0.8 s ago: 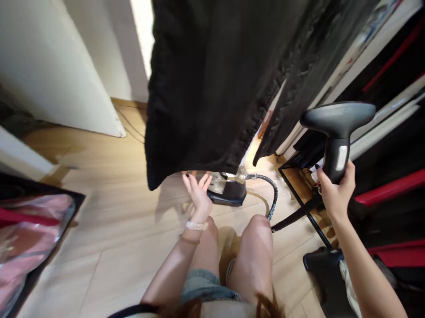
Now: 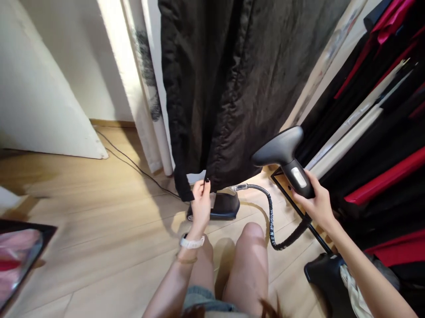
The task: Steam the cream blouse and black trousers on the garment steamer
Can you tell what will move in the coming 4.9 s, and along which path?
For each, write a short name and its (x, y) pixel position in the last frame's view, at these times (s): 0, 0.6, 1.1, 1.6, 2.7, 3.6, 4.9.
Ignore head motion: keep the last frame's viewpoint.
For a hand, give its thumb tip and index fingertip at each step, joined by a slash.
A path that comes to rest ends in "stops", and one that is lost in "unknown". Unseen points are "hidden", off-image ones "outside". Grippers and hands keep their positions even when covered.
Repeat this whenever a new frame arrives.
black handheld steamer head: (286, 156) (238, 151) (272, 80) (224, 148) (235, 137) (245, 129) (246, 137)
black trousers: (242, 84) (247, 77) (248, 77) (250, 66) (256, 76) (233, 92) (231, 96)
left hand: (212, 181)/(211, 182) (205, 193)/(200, 191) (203, 197)/(199, 195) (193, 195)/(189, 192) (193, 193)/(191, 194) (200, 194)/(195, 211) (187, 196)/(191, 190)
right hand: (292, 190)/(299, 170) (267, 178)/(263, 154) (282, 129)/(291, 100) (259, 170)/(252, 144) (260, 167)/(258, 142) (264, 168)/(266, 140) (264, 173)/(266, 148)

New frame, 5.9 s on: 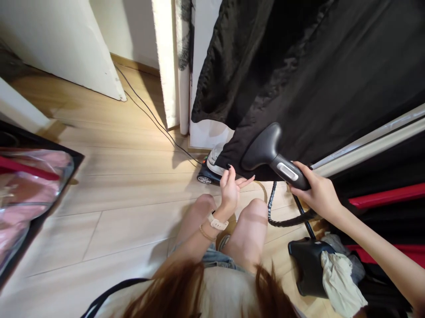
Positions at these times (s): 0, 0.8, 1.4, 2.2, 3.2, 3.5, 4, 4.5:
black handheld steamer head: (270, 155) (311, 117) (278, 156) (283, 146) (286, 142) (283, 145) (287, 146) (352, 124)
black trousers: (296, 71) (294, 76) (288, 79) (305, 75) (297, 79) (297, 82) (288, 87) (289, 79)
left hand: (236, 164)/(233, 175) (234, 163)/(232, 172) (244, 164)/(241, 167) (240, 164)/(235, 176) (242, 167)/(237, 175) (240, 165)/(237, 168) (238, 163)/(237, 170) (256, 165)/(252, 164)
right hand: (295, 180)/(296, 157) (311, 159)/(325, 138) (301, 183)/(303, 161) (299, 178)/(302, 160) (299, 179)/(303, 160) (296, 182)/(300, 163) (297, 180)/(302, 163) (334, 170)/(349, 157)

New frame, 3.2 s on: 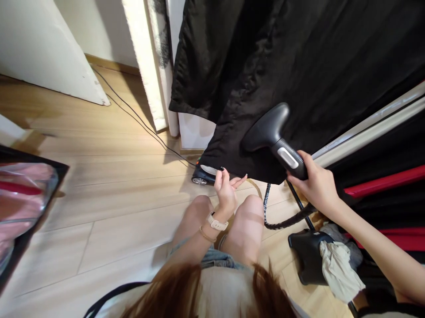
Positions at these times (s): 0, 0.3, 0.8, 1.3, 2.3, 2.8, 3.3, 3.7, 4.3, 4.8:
black handheld steamer head: (274, 138) (271, 142) (276, 142) (338, 115) (302, 158) (294, 153) (294, 143) (284, 151) (321, 141) (309, 152)
black trousers: (279, 71) (280, 73) (270, 79) (271, 70) (273, 81) (262, 94) (254, 93) (251, 92) (265, 89) (267, 91)
left hand: (229, 167)/(226, 175) (227, 165)/(226, 168) (226, 163)/(226, 170) (245, 163)/(242, 163) (264, 162)/(256, 157) (250, 162)/(245, 158) (245, 163)/(241, 161) (238, 160)/(234, 158) (261, 166)/(253, 168) (264, 168)/(254, 172)
right hand: (289, 175)/(292, 155) (287, 178)/(289, 159) (287, 176)/(292, 158) (323, 164)/(337, 149) (306, 190)/(315, 174) (310, 185)/(314, 164) (309, 181)/(312, 159) (304, 184)/(306, 162) (330, 181)/(341, 158) (320, 191)/(327, 169)

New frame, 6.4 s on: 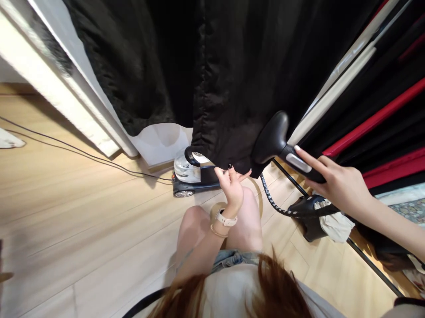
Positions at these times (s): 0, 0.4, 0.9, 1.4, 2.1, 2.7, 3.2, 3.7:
black handheld steamer head: (279, 146) (286, 144) (308, 123) (286, 142) (278, 140) (291, 143) (280, 152) (288, 122)
black trousers: (206, 71) (199, 74) (201, 65) (201, 59) (195, 55) (193, 46) (202, 32) outside
left hand: (233, 164)/(227, 174) (234, 164)/(226, 173) (247, 162)/(226, 152) (250, 167)/(220, 156) (256, 171)/(225, 157) (257, 166)/(227, 155) (263, 170)/(236, 156) (261, 170)/(247, 160)
right hand: (308, 173)/(302, 145) (311, 174)/(304, 147) (324, 165)/(329, 132) (309, 173)/(310, 142) (300, 170)/(298, 144) (292, 178)/(308, 154) (273, 181)/(289, 167) (279, 154)/(298, 138)

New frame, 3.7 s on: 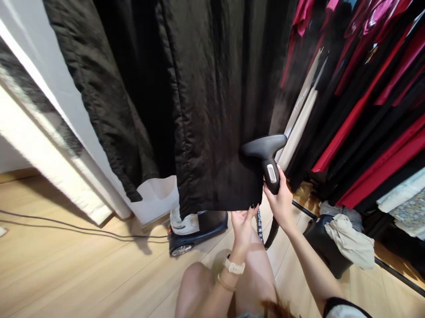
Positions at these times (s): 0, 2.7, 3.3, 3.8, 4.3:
black handheld steamer head: (266, 155) outside (321, 20) outside outside
black trousers: (186, 97) (181, 56) outside outside outside
left hand: (254, 204)/(241, 196) (234, 201)/(230, 198) (222, 135)/(216, 133) (187, 157)/(185, 158) (205, 169)/(199, 169)
right hand: (266, 184)/(278, 166) (331, 25)/(331, 31) (302, 60)/(305, 65) outside outside

